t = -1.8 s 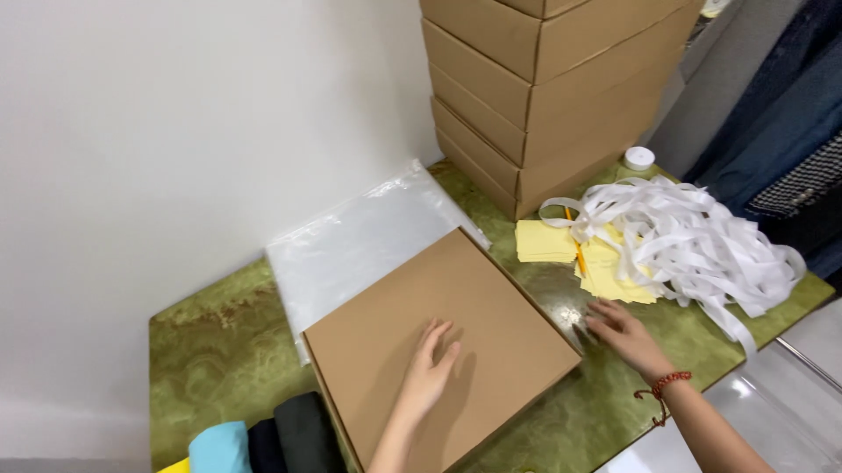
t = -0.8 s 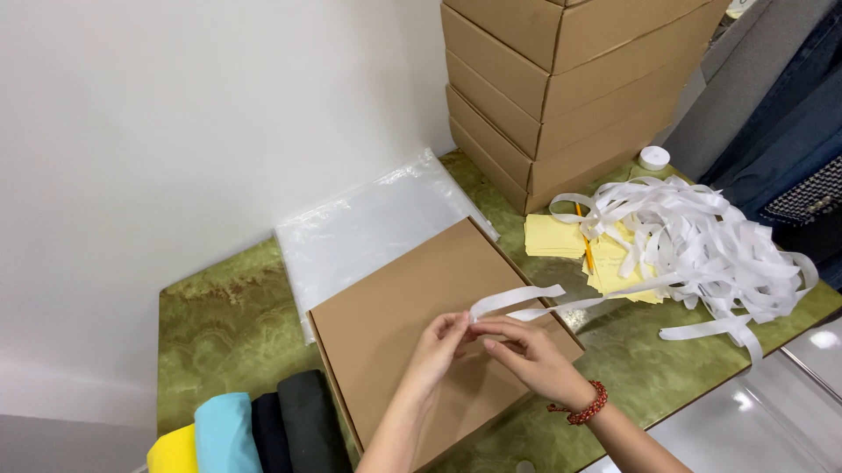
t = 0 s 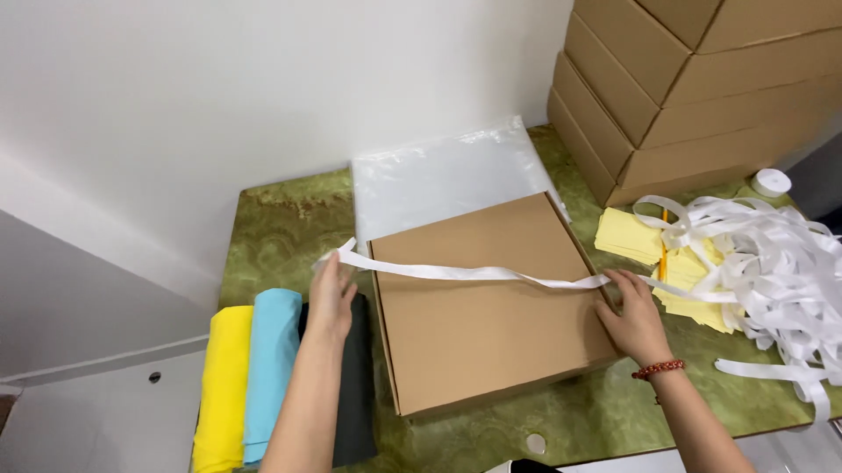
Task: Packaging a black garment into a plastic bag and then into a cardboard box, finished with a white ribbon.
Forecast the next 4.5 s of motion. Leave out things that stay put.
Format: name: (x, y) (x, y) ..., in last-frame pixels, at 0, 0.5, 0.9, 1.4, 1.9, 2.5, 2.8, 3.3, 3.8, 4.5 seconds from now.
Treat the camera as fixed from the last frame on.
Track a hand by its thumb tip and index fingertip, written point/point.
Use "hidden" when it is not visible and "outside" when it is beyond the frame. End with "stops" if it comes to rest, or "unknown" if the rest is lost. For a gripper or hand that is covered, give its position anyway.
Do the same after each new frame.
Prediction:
white ribbon strip: (507, 275) (514, 281) (488, 262) (478, 250) (525, 254) (520, 295) (431, 251) (486, 309) (469, 349) (341, 307)
left hand: (338, 247)/(331, 254) (490, 296)/(488, 252) (428, 257)/(451, 235) (386, 233)/(365, 220) (531, 268)/(531, 248) (511, 261)/(511, 283) (383, 232)/(392, 248) (488, 330)/(493, 305) (493, 337)/(489, 342) (253, 274)/(269, 284)
right hand: (594, 303)/(606, 270) (546, 288)/(530, 275) (580, 302)/(584, 278) (612, 283)/(628, 261) (553, 292)/(529, 246) (623, 304)/(624, 260) (634, 292)/(634, 259) (496, 322)/(471, 291) (490, 351)/(468, 311) (605, 325)/(600, 293)

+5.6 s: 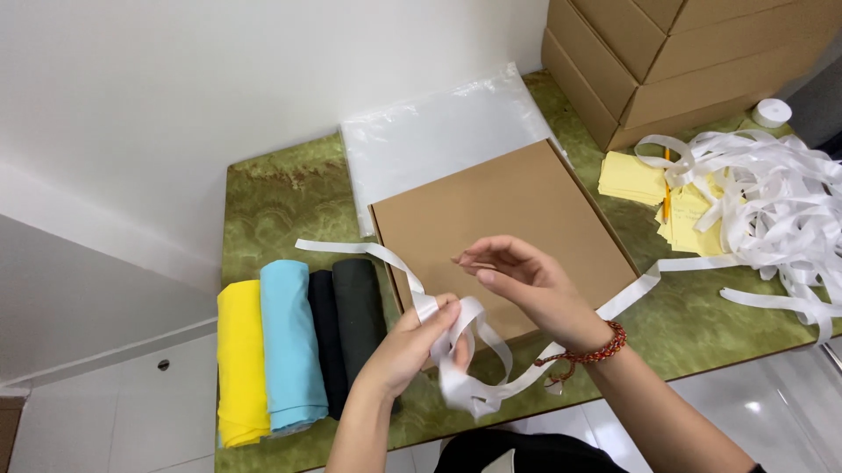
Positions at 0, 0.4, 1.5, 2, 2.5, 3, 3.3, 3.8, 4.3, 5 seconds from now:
white ribbon strip: (460, 355) (466, 335) (582, 378) outside outside outside outside outside outside outside
left hand: (458, 304)/(458, 328) (446, 295)/(460, 314) (615, 353)/(622, 385) outside outside outside outside outside/(803, 378) outside outside
right hand: (482, 281)/(470, 260) (640, 293)/(655, 278) (680, 436)/(655, 408) outside outside (749, 472)/(722, 436) outside outside outside outside

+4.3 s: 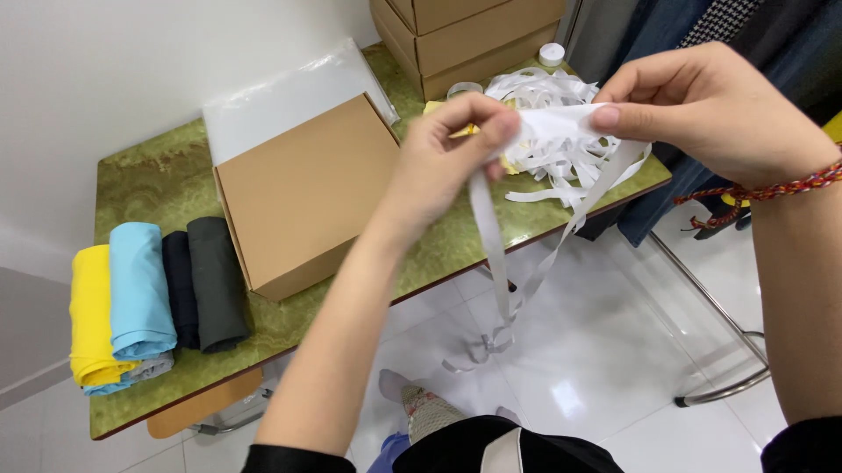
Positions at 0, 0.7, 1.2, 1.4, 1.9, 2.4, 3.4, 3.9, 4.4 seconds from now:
brown cardboard box: (316, 194) (316, 194) (316, 194) (316, 194) (316, 194) (316, 194) (333, 194) (346, 179) (299, 132)
white ribbon strip: (555, 124) (473, 183) (420, 194) (376, 201) (332, 198) (329, 190) (338, 195) (326, 160) (412, 162)
left hand: (516, 123)/(517, 132) (440, 203)/(434, 219) (318, 224)/(305, 251) (261, 245)/(250, 271) (235, 246)/(230, 258) (232, 233)/(234, 243) (243, 253)/(253, 260) (220, 247)/(231, 234) (204, 224)/(212, 228)
right hand: (591, 121)/(593, 131) (509, 167)/(521, 179) (515, 170)/(528, 182) (484, 162)/(495, 171) (416, 154)/(427, 164) (412, 146)/(420, 160) (422, 161)/(417, 167) (448, 145)/(444, 145) (422, 121)/(421, 126)

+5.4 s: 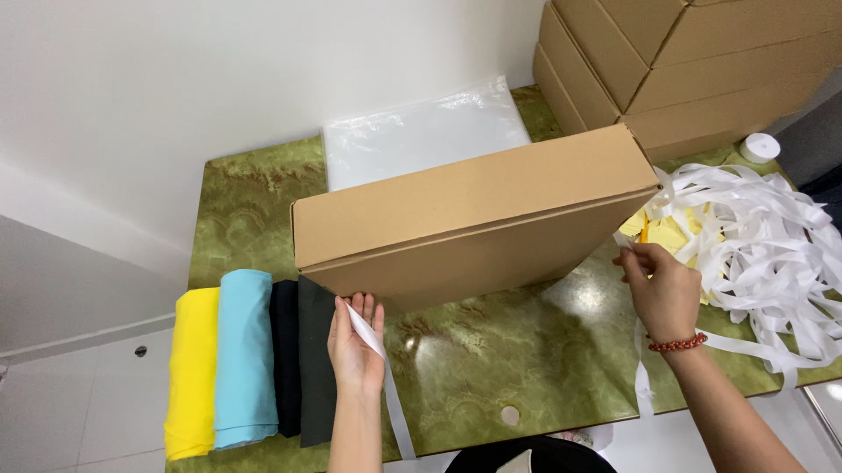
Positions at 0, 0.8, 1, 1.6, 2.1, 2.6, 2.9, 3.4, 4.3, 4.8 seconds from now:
white ribbon strip: (368, 335) (399, 317) (426, 316) (477, 301) (480, 293) (487, 295) (488, 301) (495, 299) (472, 281) (484, 286)
left hand: (340, 303)/(345, 297) (404, 315)/(403, 310) (432, 319)/(432, 309) (486, 298)/(484, 283) (486, 278)/(488, 294) (491, 287)/(499, 290) (486, 318)/(492, 292) (467, 333)/(480, 312) outside (373, 57)/(353, 64)
right hand: (627, 252)/(626, 254) (538, 293)/(547, 293) (518, 301)/(525, 310) (471, 322)/(481, 325) (471, 330)/(485, 321) (492, 296)/(483, 309) (498, 298)/(500, 298) (504, 287)/(511, 298) (499, 288)/(511, 310) (500, 287)/(524, 311)

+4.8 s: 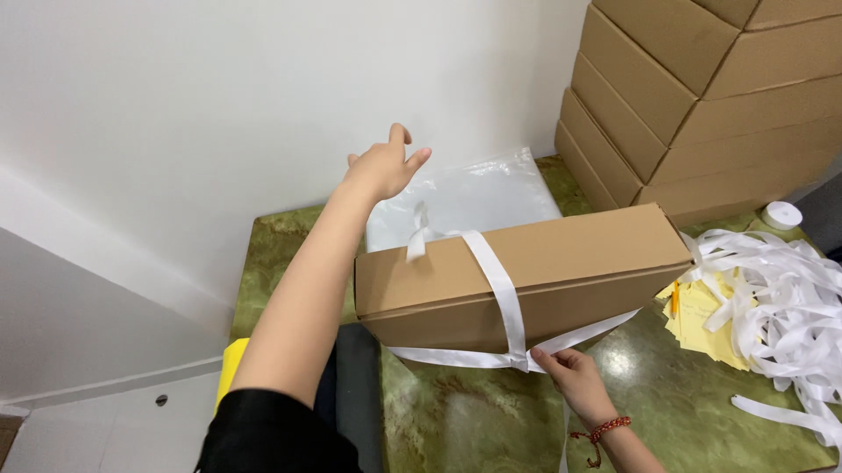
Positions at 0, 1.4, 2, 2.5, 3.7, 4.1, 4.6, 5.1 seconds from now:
brown cardboard box: (520, 286) (520, 286) (520, 286) (520, 286) (529, 290) (500, 283) (491, 276) (497, 349)
white ribbon strip: (517, 348) (525, 348) (519, 336) (517, 336) (517, 332) (498, 321) (453, 340) (419, 429)
left hand: (425, 147)/(405, 151) (512, 295)/(509, 291) (507, 274)/(510, 270) (507, 276)/(498, 272) (542, 322)/(520, 240) (503, 276)/(486, 203) (415, 310)/(418, 181) outside/(420, 291)
right hand: (533, 350)/(559, 376) (534, 361)/(525, 375) (506, 363)/(498, 366) (502, 352)/(494, 360) (503, 378)/(495, 379) (509, 387)/(504, 394) (577, 324)/(562, 315) (522, 309)/(497, 290)

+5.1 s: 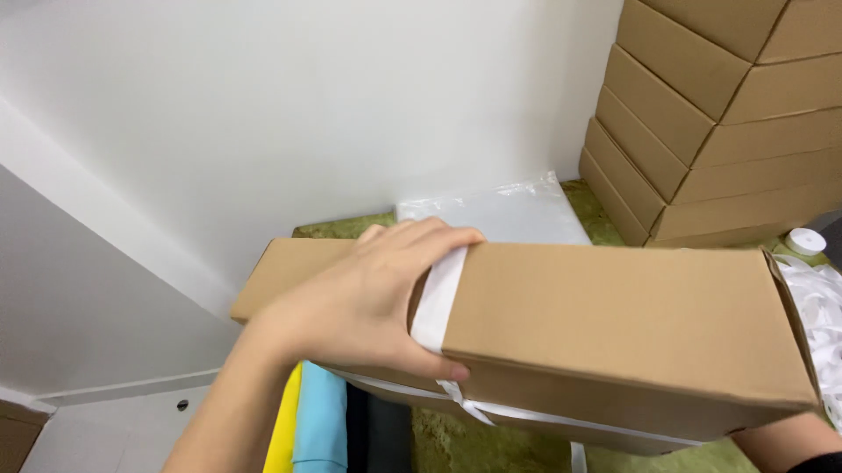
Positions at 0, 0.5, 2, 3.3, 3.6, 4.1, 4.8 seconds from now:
brown cardboard box: (526, 342) (509, 369) (526, 365) stops
white ribbon strip: (460, 394) (500, 317) (535, 358) (524, 335) (519, 326) (519, 306) (519, 311)
left hand: (459, 385)/(482, 246) (490, 434)/(508, 362) (556, 416)/(548, 404) (517, 320)/(510, 323) (506, 295)/(502, 300) (507, 223)/(503, 221) (475, 213)/(466, 198)
right hand: (550, 305)/(527, 290) (543, 196)/(516, 181) outside (525, 327)/(534, 326) (519, 307)/(526, 321) (517, 321)/(534, 316) (514, 316)/(532, 312)

